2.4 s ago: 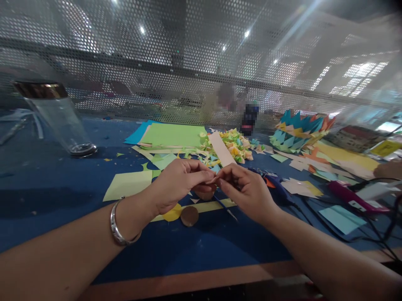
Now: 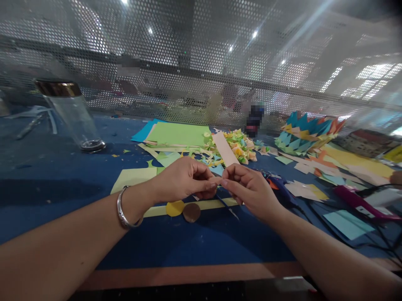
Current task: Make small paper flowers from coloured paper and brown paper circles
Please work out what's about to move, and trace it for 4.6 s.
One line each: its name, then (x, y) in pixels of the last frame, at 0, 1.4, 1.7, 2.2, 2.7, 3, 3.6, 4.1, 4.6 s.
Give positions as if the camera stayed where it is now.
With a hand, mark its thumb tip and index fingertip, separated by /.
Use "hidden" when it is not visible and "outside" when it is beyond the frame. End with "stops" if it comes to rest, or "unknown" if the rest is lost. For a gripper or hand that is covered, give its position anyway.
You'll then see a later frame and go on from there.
yellow paper circle: (175, 208) (175, 208) (175, 208) (175, 208) (175, 208) (175, 210) (202, 172) (202, 170) (207, 167)
folded peach paper petal: (219, 181) (219, 179) (219, 177) (193, 179) (191, 181) (190, 183) (187, 186) stops
left hand: (225, 187)/(218, 195) (224, 181)/(219, 188) (221, 172)/(220, 177) (193, 175)/(194, 173) (183, 205)/(187, 200) (175, 208)/(177, 205) (206, 171)/(202, 170) (211, 172)/(206, 170) (216, 174)/(214, 171)
right hand: (220, 180)/(224, 184) (219, 177)/(223, 183) (220, 178)/(224, 182) (219, 186)/(220, 187) (217, 189)/(218, 189) (216, 190)/(217, 190) (220, 183)/(219, 182) (212, 179)/(211, 171) (216, 172)/(217, 173)

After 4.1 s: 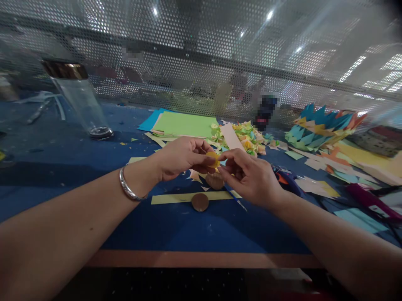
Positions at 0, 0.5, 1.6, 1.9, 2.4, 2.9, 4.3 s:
yellow paper circle: (212, 159) (218, 157) (219, 160) (218, 162) (219, 161) (217, 165) (217, 168)
left hand: (222, 161)/(216, 160) (228, 164)/(224, 161) (221, 166)/(220, 165) (220, 167)/(212, 168) (219, 166)/(214, 168) (216, 171)/(209, 171) (213, 169)/(217, 166)
right hand: (222, 169)/(220, 161) (226, 162)/(227, 163) (224, 164)/(225, 166) (223, 165)/(225, 166) (223, 167)/(223, 167) (223, 172)/(224, 171) (224, 177)/(225, 176)

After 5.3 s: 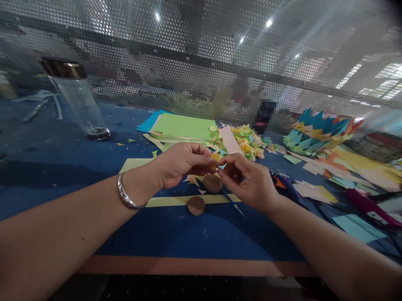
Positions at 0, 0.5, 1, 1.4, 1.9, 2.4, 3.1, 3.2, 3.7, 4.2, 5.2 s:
yellow paper circle: (216, 158) (218, 161) (220, 161) (221, 163) (221, 163) (220, 165) (220, 168) (220, 163) (220, 161) stops
left hand: (219, 160)/(211, 161) (221, 165)/(220, 161) (228, 169)/(225, 164) (227, 167)/(224, 164) (226, 167)/(224, 166) (224, 169)/(222, 160) (225, 172)/(223, 163) (225, 168)/(220, 161) (223, 167)/(220, 158) (223, 155)/(220, 157) (220, 156)/(219, 156)
right hand: (222, 174)/(219, 166) (222, 172)/(221, 169) (223, 166)/(225, 167) (220, 167)/(224, 166) (220, 168)/(225, 165) (221, 167)/(224, 168) (222, 169)/(226, 171) (223, 166)/(227, 168) (226, 160)/(226, 169) (224, 161)/(225, 166) (221, 168)/(223, 166)

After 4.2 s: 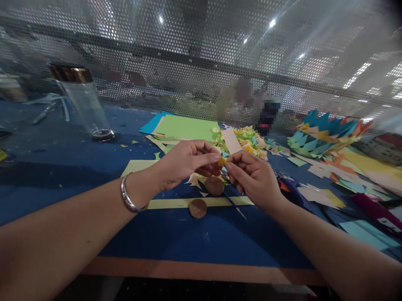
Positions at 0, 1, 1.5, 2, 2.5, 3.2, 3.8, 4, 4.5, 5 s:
folded peach paper petal: (194, 180) (194, 180) (194, 180) (194, 180) (194, 180) (194, 180) (194, 180) (196, 172) (212, 169) (220, 169)
left hand: (225, 158)/(221, 159) (222, 159)/(221, 158) (226, 158)/(223, 158) (227, 164)/(227, 161) (227, 164)/(225, 160) (226, 159)/(222, 162) (195, 182)/(197, 179) (196, 175)/(198, 171) (217, 160)/(213, 161) (222, 165)/(218, 163)
right hand: (226, 164)/(227, 169) (223, 171)/(225, 168) (221, 172)/(223, 168) (221, 170)/(223, 167) (222, 169)/(223, 166) (227, 165)/(228, 167) (226, 169)/(228, 171) stops

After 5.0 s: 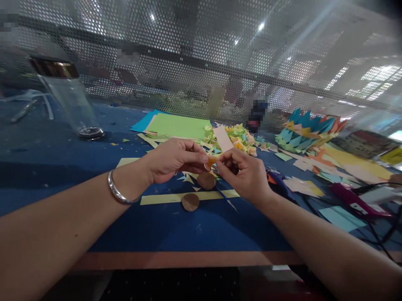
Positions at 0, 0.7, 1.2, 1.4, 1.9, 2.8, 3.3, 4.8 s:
yellow paper circle: (214, 158) (214, 157) (214, 162) (216, 162) (216, 160) (211, 158) (212, 160) (203, 159)
folded peach paper petal: (209, 163) (209, 165) (209, 169) (210, 168) (212, 161) (209, 157) (209, 157) (205, 152)
left hand: (212, 160)/(208, 158) (211, 159)/(209, 162) (212, 163)/(210, 165) (213, 164)/(210, 166) (218, 168)/(213, 154) (209, 162)/(211, 151) (207, 164)/(211, 151) (204, 158)/(204, 155)
right hand: (218, 165)/(221, 167) (216, 165)/(218, 166) (215, 169)/(218, 170) (214, 170)/(217, 171) (215, 167)/(218, 169) (216, 165)/(217, 168) (217, 165)/(217, 166) (239, 173)/(244, 174)

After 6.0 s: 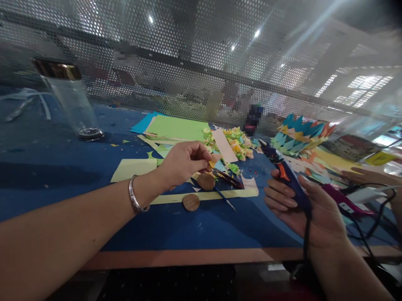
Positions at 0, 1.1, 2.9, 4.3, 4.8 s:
blue hot glue gun: (288, 176) (263, 177) (266, 175) (277, 179) (277, 179)
left hand: (212, 165)/(210, 160) (215, 170)/(213, 166) (214, 166)/(209, 156) (216, 162)/(215, 162) (219, 161)/(212, 162)
right hand: (294, 175)/(278, 176) (251, 192)/(260, 210) (269, 175)/(284, 181) (220, 166)/(217, 169) (219, 165)/(217, 169)

